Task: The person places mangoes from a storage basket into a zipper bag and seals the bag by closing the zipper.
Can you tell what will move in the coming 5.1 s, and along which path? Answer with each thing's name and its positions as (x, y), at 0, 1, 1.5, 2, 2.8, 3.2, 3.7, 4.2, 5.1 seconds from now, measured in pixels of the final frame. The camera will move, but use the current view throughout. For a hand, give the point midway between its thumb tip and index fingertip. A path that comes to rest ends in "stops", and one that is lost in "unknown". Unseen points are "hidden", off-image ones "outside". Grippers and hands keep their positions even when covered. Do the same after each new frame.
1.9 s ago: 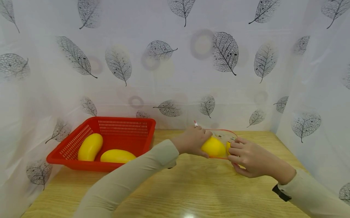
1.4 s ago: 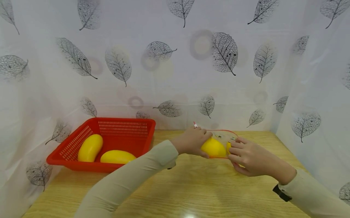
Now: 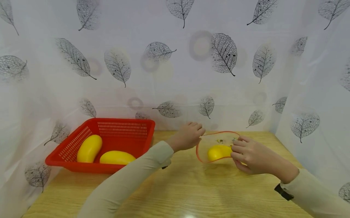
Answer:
clear zipper bag with red rim: (221, 151) (229, 138) (229, 150) (221, 151) stops
yellow mango: (220, 154) (221, 146) (222, 160) (217, 160) (217, 159) stops
yellow mango: hidden (234, 158) (242, 173) (227, 151) (227, 149) stops
left hand: (201, 137) (207, 102) (203, 115) (201, 114) (197, 126) (194, 128) (183, 131) (168, 132) (138, 126)
right hand: (234, 159) (251, 138) (253, 140) (231, 162) (228, 169) (228, 167) (228, 164) stops

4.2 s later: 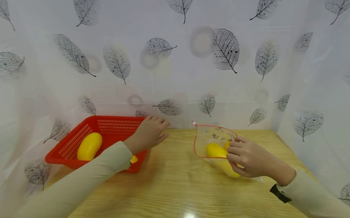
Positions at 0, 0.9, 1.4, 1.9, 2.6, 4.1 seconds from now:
left hand: (168, 131) (138, 124) (125, 117) (118, 112) (107, 112) (98, 122)

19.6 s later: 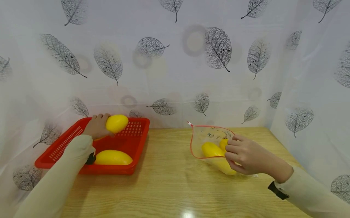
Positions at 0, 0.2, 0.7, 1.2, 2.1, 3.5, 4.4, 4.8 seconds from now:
yellow mango: (114, 125) (115, 124) (121, 123) (122, 123) (130, 121) (148, 125) (163, 127) (171, 128)
left hand: (112, 126) (113, 125) (118, 123) (118, 124) (126, 120) (145, 126) (159, 128) (167, 128)

